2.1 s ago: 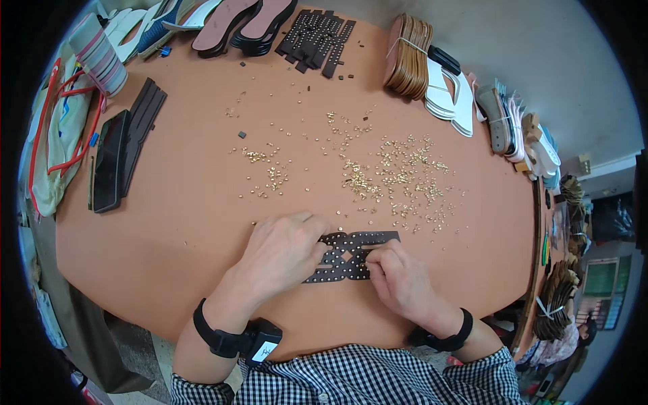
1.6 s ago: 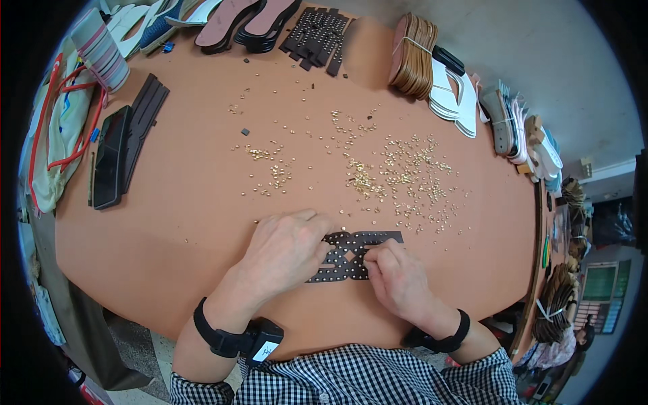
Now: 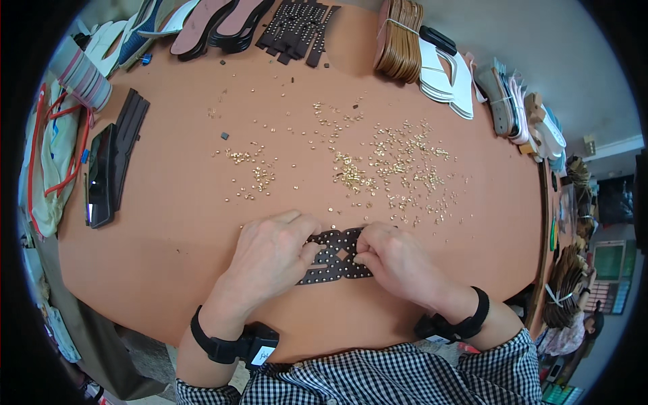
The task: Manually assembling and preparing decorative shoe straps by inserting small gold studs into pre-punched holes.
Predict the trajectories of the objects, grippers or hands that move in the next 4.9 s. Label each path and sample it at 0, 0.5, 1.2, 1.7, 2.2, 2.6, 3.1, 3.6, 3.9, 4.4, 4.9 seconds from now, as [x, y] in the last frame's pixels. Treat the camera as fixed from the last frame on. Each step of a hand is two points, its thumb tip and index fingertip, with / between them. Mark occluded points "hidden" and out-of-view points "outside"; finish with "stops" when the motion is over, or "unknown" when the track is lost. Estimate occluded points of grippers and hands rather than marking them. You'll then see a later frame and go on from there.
right hand: [364, 255]/[366, 249] [405, 223]/[407, 218] [435, 193]/[434, 189] [428, 192]/[425, 188] [427, 188]/[424, 186] [424, 188]/[423, 186] [426, 188]/[429, 183] [377, 250]/[378, 243] [372, 252]/[373, 243] [369, 250]/[371, 240] [361, 248]/[364, 241]

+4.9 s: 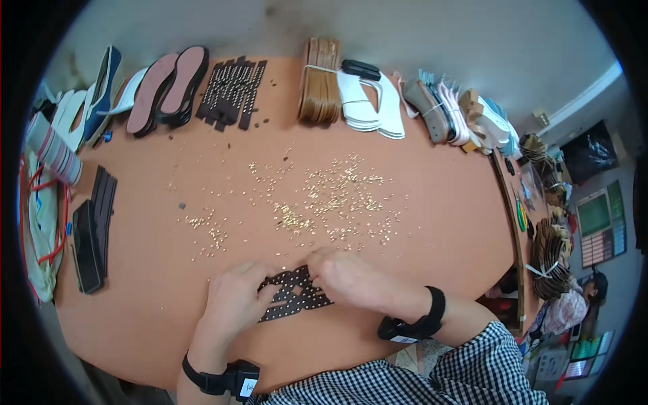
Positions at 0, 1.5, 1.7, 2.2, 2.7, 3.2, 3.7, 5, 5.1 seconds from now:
right hand: [318, 280]/[320, 274] [369, 211]/[373, 210] [352, 240]/[354, 236] [324, 284]/[323, 277] [322, 285]/[322, 276] [321, 279]/[323, 271] [319, 281]/[321, 274] [375, 218]/[373, 210] [373, 209]/[370, 205]

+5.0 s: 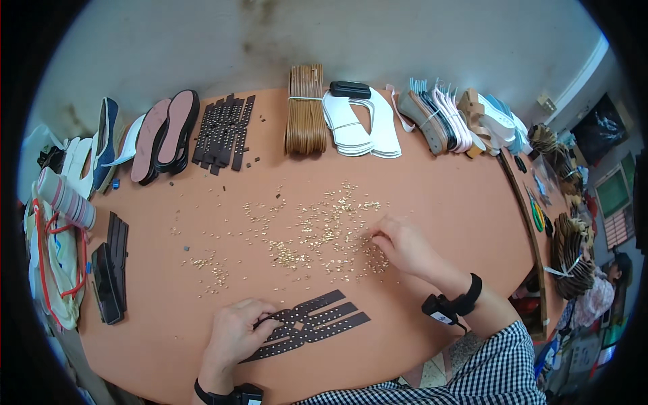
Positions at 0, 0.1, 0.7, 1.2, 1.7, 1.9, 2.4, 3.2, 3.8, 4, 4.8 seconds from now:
right hand: [374, 244]/[372, 236] [371, 235]/[369, 231] [361, 226]/[363, 224] [365, 230]/[364, 226] [365, 227]/[369, 224] [359, 255]/[363, 251] [341, 304]/[340, 297] [333, 302]/[336, 295] [373, 241]/[373, 238] [377, 228]/[377, 226] [372, 225]/[378, 227]

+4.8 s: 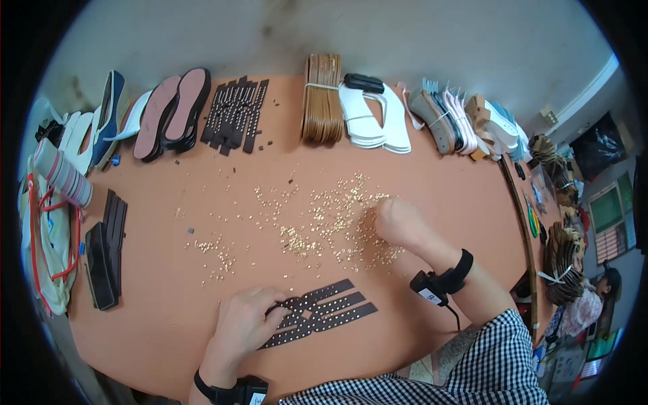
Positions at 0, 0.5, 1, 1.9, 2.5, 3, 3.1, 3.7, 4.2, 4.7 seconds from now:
dark brown studded shoe strap: [306, 315] [309, 314] [310, 313] [311, 314] [320, 327] [325, 322] [327, 323] [313, 313] stops
left hand: [284, 311]/[281, 301] [285, 309]/[283, 297] [289, 308]/[286, 297] [287, 309]/[286, 298] [301, 325]/[301, 316] [312, 316]/[317, 300] [317, 317]/[320, 300] [297, 310]/[303, 293] stops
right hand: [381, 218]/[386, 220] [361, 271]/[366, 268] [344, 295]/[345, 289] [339, 290]/[341, 283] [358, 297]/[361, 289] [371, 298]/[374, 290] [370, 295]/[372, 288] [371, 256]/[366, 252] [369, 250]/[366, 247] [370, 259]/[369, 251]

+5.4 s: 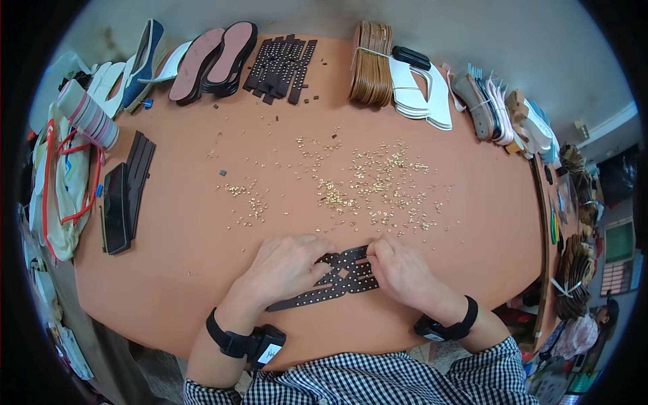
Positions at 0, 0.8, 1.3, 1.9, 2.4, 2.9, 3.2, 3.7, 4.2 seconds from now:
right hand: [375, 259]/[374, 253] [369, 259]/[373, 250] [363, 257]/[368, 247] [410, 187]/[409, 184] [405, 186]/[408, 183] [410, 185]/[412, 181] [391, 237]/[390, 231] [374, 260]/[370, 252] [375, 258]/[370, 250]

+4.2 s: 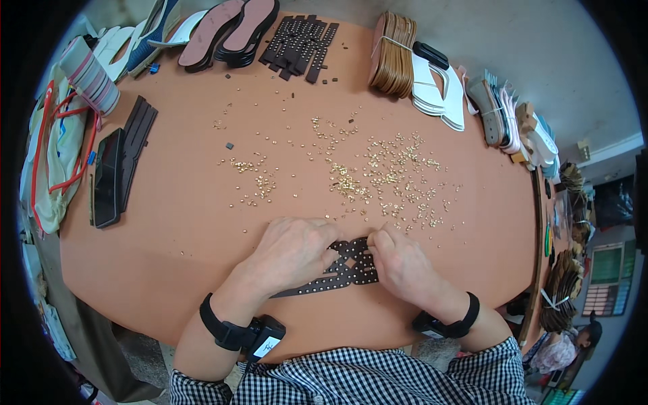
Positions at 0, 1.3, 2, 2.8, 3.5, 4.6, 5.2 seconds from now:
right hand: [380, 251]/[375, 241] [375, 254]/[377, 246] [378, 249]/[378, 244] [374, 247]/[373, 239] [377, 233]/[375, 234] [417, 176]/[416, 172] [421, 177]/[424, 172]

